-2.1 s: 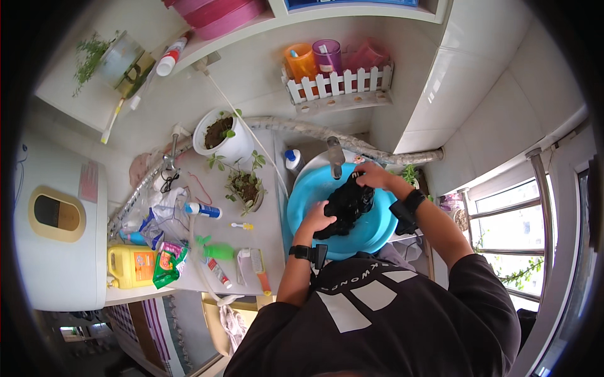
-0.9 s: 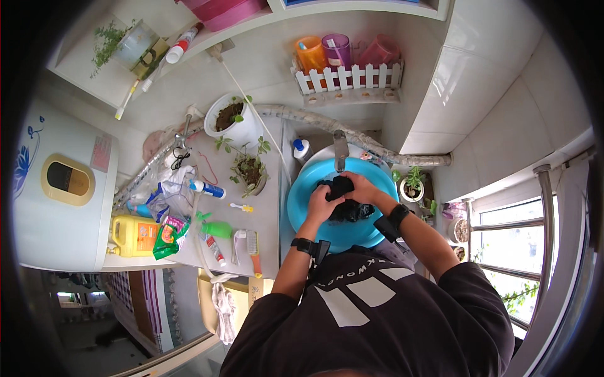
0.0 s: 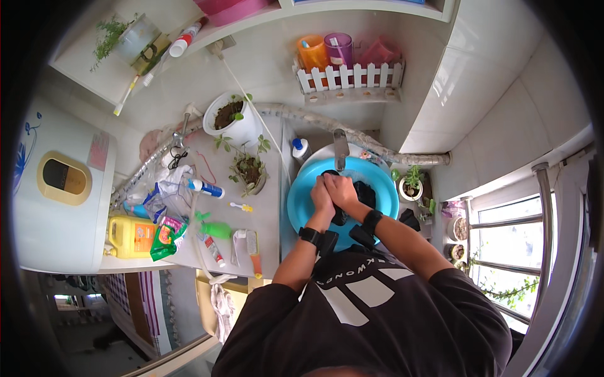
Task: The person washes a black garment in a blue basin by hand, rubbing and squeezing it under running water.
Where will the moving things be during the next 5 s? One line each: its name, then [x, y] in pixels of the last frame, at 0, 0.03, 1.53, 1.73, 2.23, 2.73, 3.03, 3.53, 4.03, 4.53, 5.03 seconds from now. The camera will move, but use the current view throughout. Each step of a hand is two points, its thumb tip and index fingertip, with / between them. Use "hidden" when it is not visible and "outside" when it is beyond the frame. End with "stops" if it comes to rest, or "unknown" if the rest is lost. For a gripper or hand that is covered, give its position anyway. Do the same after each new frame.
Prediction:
black garment: [355, 197] [356, 196] [345, 183] [341, 198] [348, 205] [338, 206] [337, 200] [347, 203] [347, 202] [346, 202] [343, 196]
left hand: [317, 175]/[328, 178] [319, 175]/[329, 178] [317, 172]/[314, 167] [322, 193]/[312, 180] [332, 212]/[335, 189] [326, 204]/[328, 192] [320, 179]/[335, 183] [335, 187]/[338, 190] [339, 220]/[338, 192] [331, 212]/[333, 193] [333, 197]/[335, 195]
right hand: [323, 176]/[326, 181] [323, 176]/[326, 180] [372, 155]/[361, 148] [358, 185]/[349, 173] [345, 211]/[342, 190] [338, 198]/[339, 186] [341, 185]/[340, 182] [340, 180]/[351, 189] [342, 205]/[342, 190] [343, 200]/[344, 196] [347, 201]/[342, 191]

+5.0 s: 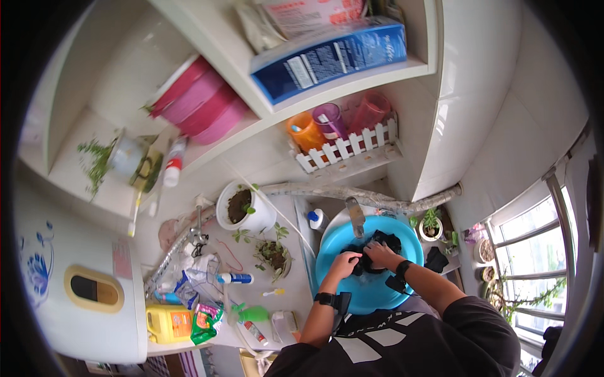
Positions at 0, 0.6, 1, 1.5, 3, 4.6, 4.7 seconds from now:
black garment: [368, 255] [370, 262] [375, 259] [371, 266] [361, 265] [367, 268] [366, 268]
left hand: [359, 259]/[360, 257] [337, 250]/[354, 249] [357, 241]/[364, 244] [353, 248]/[358, 247] [338, 252]/[339, 247] [345, 247]/[355, 249] [346, 247]/[357, 249]
right hand: [373, 257]/[365, 250] [351, 255]/[353, 257] [368, 238]/[372, 241] [362, 251]/[364, 251] [364, 257]/[368, 257] [363, 254]/[362, 248] [361, 256]/[360, 250]

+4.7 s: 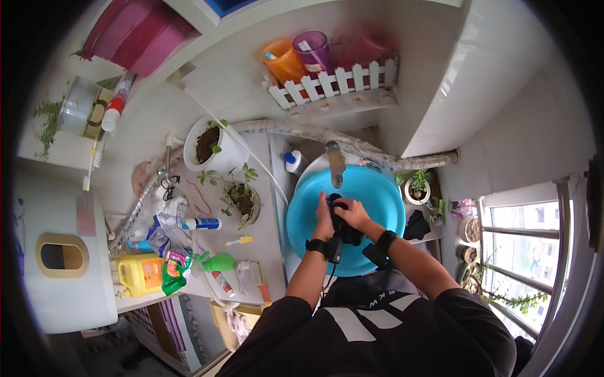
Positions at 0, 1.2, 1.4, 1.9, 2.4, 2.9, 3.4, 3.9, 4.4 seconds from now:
left hand: [323, 195]/[335, 199] [325, 195]/[339, 198] [323, 196]/[339, 200] [340, 215]/[331, 206] [343, 210]/[333, 197] [318, 194]/[335, 197] [341, 214]/[331, 203] [338, 213]/[337, 207] [321, 197]/[339, 199]
right hand: [338, 207]/[339, 201] [342, 198]/[343, 192] [331, 210]/[339, 208] [350, 207]/[352, 193] [345, 214]/[344, 197] [327, 204]/[333, 203] [343, 202]/[351, 194] [348, 205]/[348, 196] [328, 214]/[335, 209]

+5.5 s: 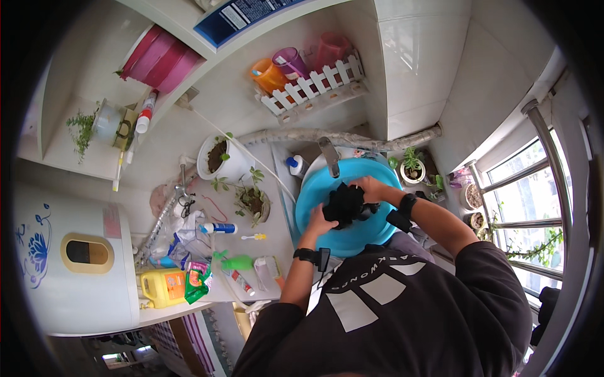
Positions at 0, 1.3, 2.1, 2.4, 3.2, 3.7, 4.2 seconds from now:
black garment: [346, 205] [339, 204] [349, 207] [342, 205] [358, 203] [351, 214] [355, 214]
left hand: [338, 223]/[322, 201] [318, 210]/[317, 196] [329, 206]/[324, 205] [349, 214]/[341, 186] [342, 183]/[350, 185] [336, 188]/[341, 193] [348, 199]/[340, 188]
right hand: [360, 200]/[349, 188] [354, 179]/[344, 172] [361, 172]/[364, 175] [353, 206]/[348, 186] [356, 190]/[357, 185] [342, 184]/[348, 190] [350, 204]/[351, 189]

